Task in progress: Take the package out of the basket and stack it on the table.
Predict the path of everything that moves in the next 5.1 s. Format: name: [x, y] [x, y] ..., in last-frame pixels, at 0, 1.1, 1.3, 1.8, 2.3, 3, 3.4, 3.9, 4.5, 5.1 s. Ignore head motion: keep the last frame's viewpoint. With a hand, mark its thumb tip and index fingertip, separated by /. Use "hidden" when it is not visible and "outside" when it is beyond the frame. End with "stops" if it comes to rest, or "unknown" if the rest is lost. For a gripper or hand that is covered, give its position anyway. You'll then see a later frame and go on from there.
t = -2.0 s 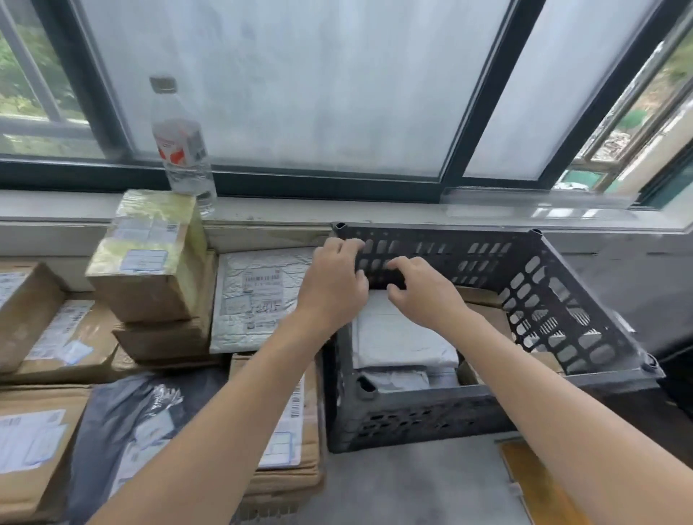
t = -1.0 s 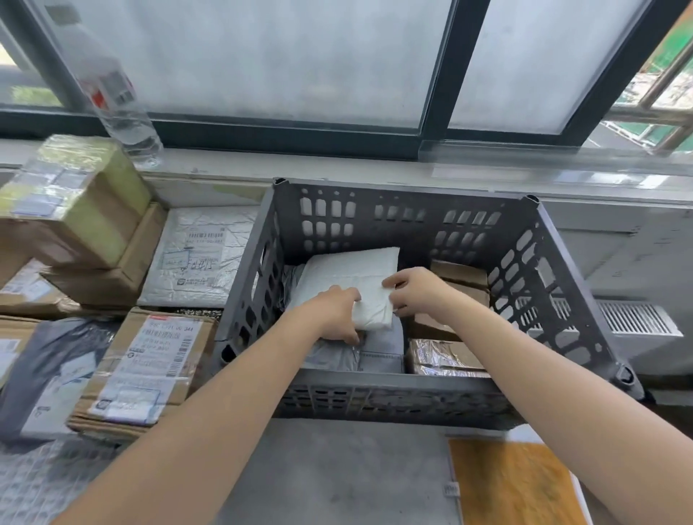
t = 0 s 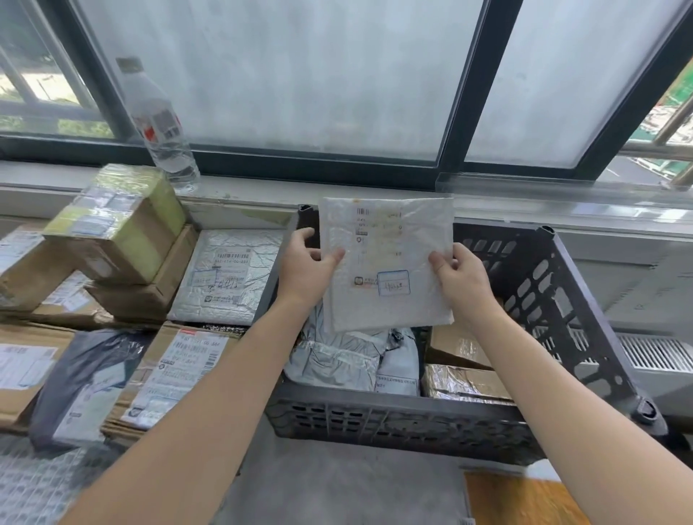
white padded mailer: [387, 263] [229, 226] [225, 242] [233, 263] [247, 208] [230, 269] [225, 276] stops
crumpled grey plastic mailer: [338, 353] [338, 353] [338, 353] [338, 353] [338, 353] [338, 353] [338, 353] [338, 353] [350, 303] [355, 283]
left hand: [343, 245]/[312, 226] [194, 251]/[182, 216] [182, 266]/[192, 237] [195, 296]/[214, 276] [154, 248]/[164, 219] [184, 303]/[207, 278] [213, 261]/[220, 223] [331, 298]/[341, 271] [354, 340]/[342, 301] [322, 266]/[327, 259]
right hand: [429, 250]/[429, 256] [253, 232]/[255, 204] [251, 250]/[257, 228] [254, 258]/[254, 233] [293, 213]/[290, 198] [251, 268]/[255, 251] [258, 243]/[264, 219] [357, 344]/[376, 325] [368, 295]/[371, 282] [400, 259]/[402, 231]

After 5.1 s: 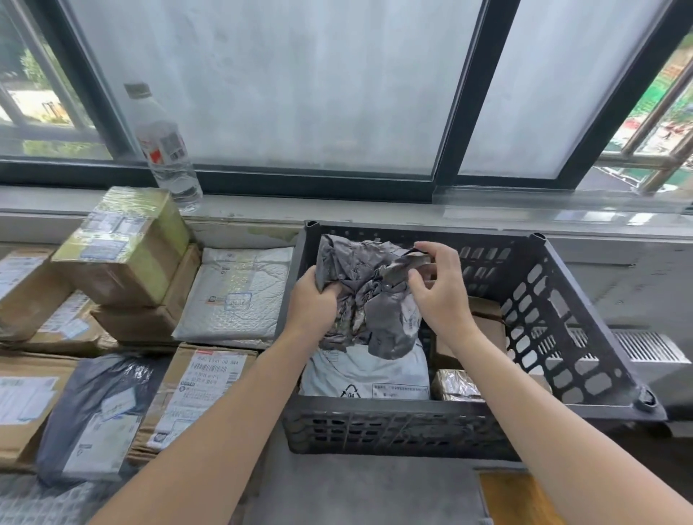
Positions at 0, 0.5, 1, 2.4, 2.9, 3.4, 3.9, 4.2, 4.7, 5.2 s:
crumpled grey plastic mailer: [370, 294] [383, 280] [407, 250] [320, 255] [246, 274] [241, 283] [233, 290] stops
light grey China Post mailer: [364, 375] [364, 375] [364, 375] [364, 375] [364, 375] [364, 375] [364, 375] [364, 375] [377, 358] [398, 310]
left hand: [336, 280]/[341, 273] [336, 279]/[321, 279] [350, 274]/[317, 273] [294, 276]/[271, 252] [196, 282]/[200, 261] [213, 320]/[231, 304] [295, 265]/[299, 238] [364, 303]/[365, 284] [362, 335]/[366, 324] [372, 328]/[384, 291]
right hand: [411, 270]/[413, 243] [432, 283]/[435, 273] [448, 265]/[458, 257] [334, 275]/[366, 247] [246, 268]/[267, 254] [237, 284]/[259, 263] [334, 268]/[344, 242] [399, 329]/[407, 318] [400, 364]/[409, 362] [430, 286]/[421, 280]

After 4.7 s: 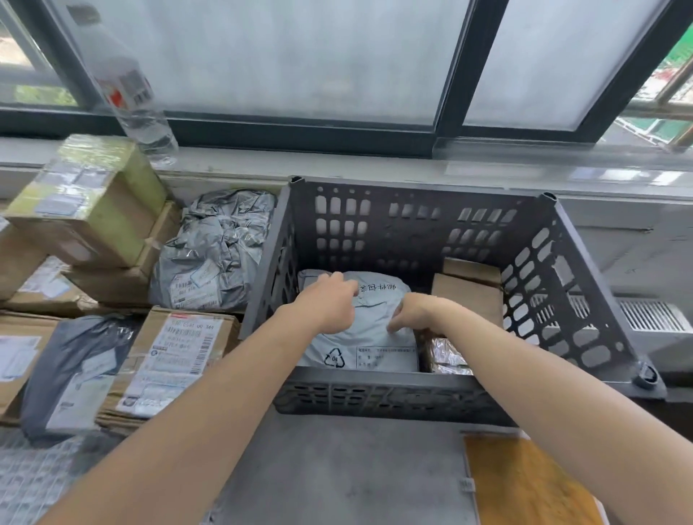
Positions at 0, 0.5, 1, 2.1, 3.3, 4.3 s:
light grey China Post mailer: [360, 325] [379, 275] [375, 250] [371, 222] [379, 200] [143, 165]
left hand: [347, 300]/[354, 288] [357, 293]/[372, 254] [350, 242]/[351, 241] [336, 200]/[339, 181] [354, 199]/[325, 210] [124, 154]/[102, 148]
right hand: [388, 330]/[399, 329] [422, 249]/[413, 243] [400, 255]/[418, 219] [388, 222]/[425, 137] [406, 224]/[405, 220] [215, 156]/[291, 146]

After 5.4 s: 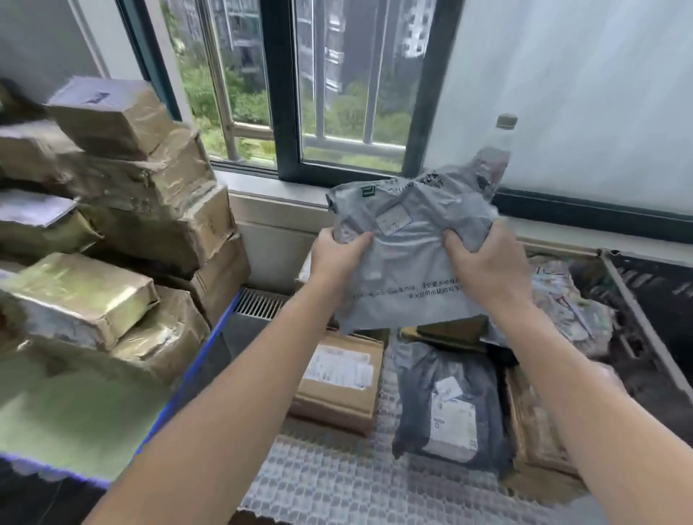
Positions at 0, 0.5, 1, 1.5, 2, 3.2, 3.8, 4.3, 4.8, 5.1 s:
light grey China Post mailer: [412, 247] [336, 354] [335, 376] [336, 376] [318, 357] stops
left hand: [375, 231]/[352, 233] [306, 321]/[288, 304] [306, 340]/[286, 326] [310, 335]/[284, 306] [377, 347]/[361, 309] outside outside outside outside outside
right hand: [448, 227]/[479, 233] [359, 338]/[383, 346] [365, 365]/[392, 350] [361, 362]/[380, 349] [408, 350]/[425, 329] outside outside outside outside outside

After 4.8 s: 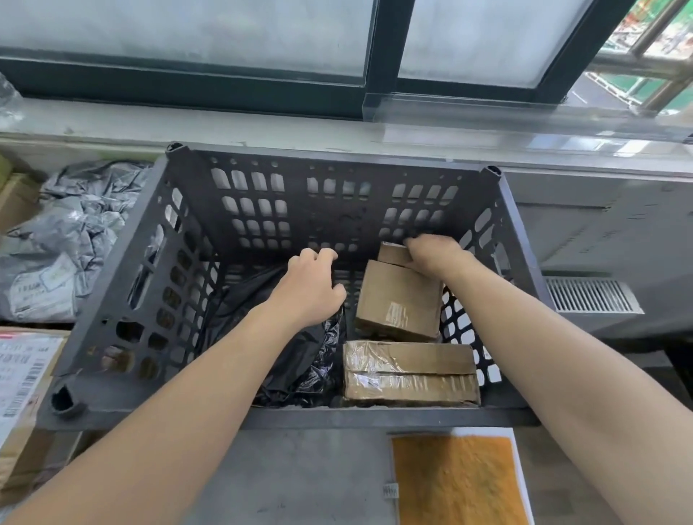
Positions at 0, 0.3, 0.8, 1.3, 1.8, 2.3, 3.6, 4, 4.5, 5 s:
small flat cardboard box with label: [403, 255] [397, 247] [325, 248] [312, 237] [307, 238] [208, 210] outside outside outside outside
left hand: [338, 281]/[332, 249] [340, 273]/[332, 248] [306, 239]/[313, 235] [276, 257]/[256, 212] [268, 248]/[255, 215] [174, 251]/[150, 222] outside outside outside outside
right hand: [408, 259]/[408, 246] [404, 248]/[403, 229] [338, 282]/[334, 243] [333, 249]/[359, 204] [332, 241]/[356, 201] [240, 175]/[261, 159] outside outside outside/[45, 311] outside/[2, 257]

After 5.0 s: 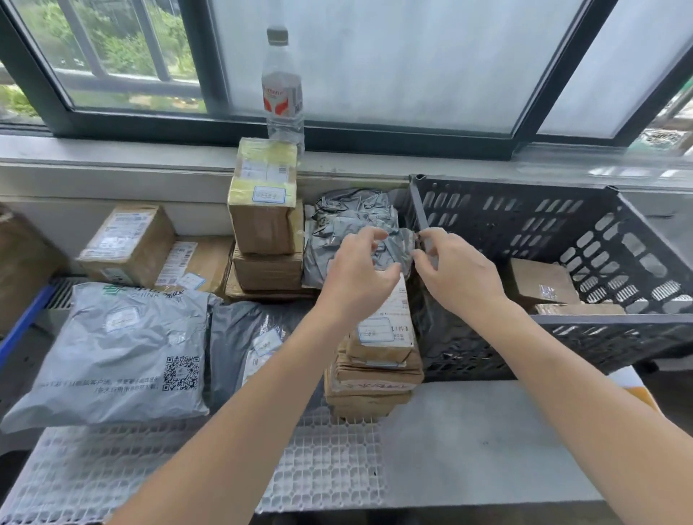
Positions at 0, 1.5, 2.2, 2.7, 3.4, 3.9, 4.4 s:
taped brown cardboard box: [579, 310] [591, 317] [579, 290] [560, 262] [570, 235] [571, 230] [558, 225]
left hand: [401, 259]/[389, 228] [566, 312]/[544, 285] [558, 304]/[533, 248] [543, 269]/[522, 229] [545, 224]/[506, 193] [556, 248]/[524, 203] [544, 213]/[486, 204]
right hand: [416, 246]/[420, 228] [578, 333]/[538, 302] [575, 294]/[545, 253] [571, 271]/[556, 228] [585, 234]/[595, 192] [594, 214]/[590, 202] [575, 257]/[588, 197]

